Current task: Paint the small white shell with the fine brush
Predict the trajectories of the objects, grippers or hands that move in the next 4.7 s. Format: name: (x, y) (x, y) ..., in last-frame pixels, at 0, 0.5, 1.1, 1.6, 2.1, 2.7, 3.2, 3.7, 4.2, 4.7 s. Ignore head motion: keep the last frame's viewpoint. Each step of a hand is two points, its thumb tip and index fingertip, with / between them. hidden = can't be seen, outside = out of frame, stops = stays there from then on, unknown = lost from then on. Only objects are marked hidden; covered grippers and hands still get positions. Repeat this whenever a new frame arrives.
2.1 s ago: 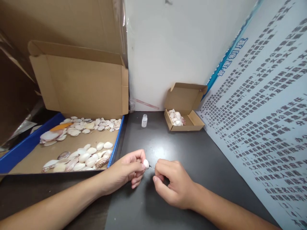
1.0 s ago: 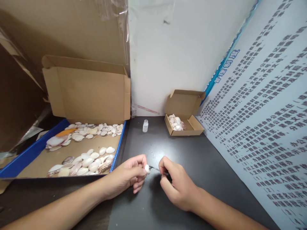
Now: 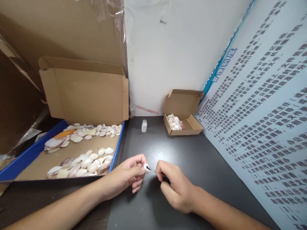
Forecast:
right hand: (165, 185)/(163, 182) (166, 185)/(158, 182) (165, 176)/(156, 178) (165, 178)/(157, 180) (167, 180)/(166, 187) (165, 182)/(163, 189) (165, 180)/(165, 187) (166, 184)/(164, 192) (164, 183)/(163, 191) (165, 178)/(164, 186)

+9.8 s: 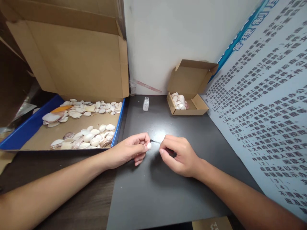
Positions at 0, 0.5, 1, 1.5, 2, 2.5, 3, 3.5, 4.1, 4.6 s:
fine black-tipped brush: (158, 142) (156, 148) (157, 144) (155, 148) (158, 142) (158, 144) (155, 148) (159, 142) (157, 143) (156, 148)

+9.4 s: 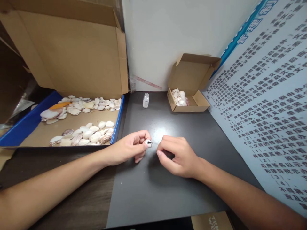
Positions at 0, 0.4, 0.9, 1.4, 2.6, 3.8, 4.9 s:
left hand: (156, 145)/(147, 145) (155, 148)/(146, 144) (157, 146)/(148, 146) (156, 146)/(147, 144) (152, 149)/(143, 148) (150, 148)/(142, 147) (151, 146)/(144, 146)
right hand: (161, 152)/(164, 159) (161, 150)/(164, 158) (161, 151)/(163, 158) (161, 151)/(163, 158) (161, 154)/(163, 161) (159, 152)/(159, 157) (161, 152)/(153, 155)

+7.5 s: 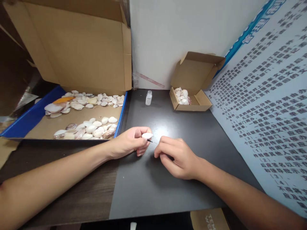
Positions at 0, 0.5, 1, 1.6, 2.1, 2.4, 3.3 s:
fine black-tipped brush: (155, 143) (157, 135) (154, 141) (157, 137) (163, 129) (163, 128) (156, 138)
left hand: (156, 141)/(145, 142) (157, 139)/(145, 140) (156, 140)/(147, 141) (154, 139)/(144, 141) (156, 142)/(151, 143) (158, 143)/(153, 143) (155, 138)/(148, 137)
right hand: (163, 153)/(158, 158) (166, 155)/(156, 154) (166, 157)/(158, 162) (167, 155)/(160, 159) (166, 147)/(152, 147) (166, 147)/(152, 147) (166, 156)/(161, 160)

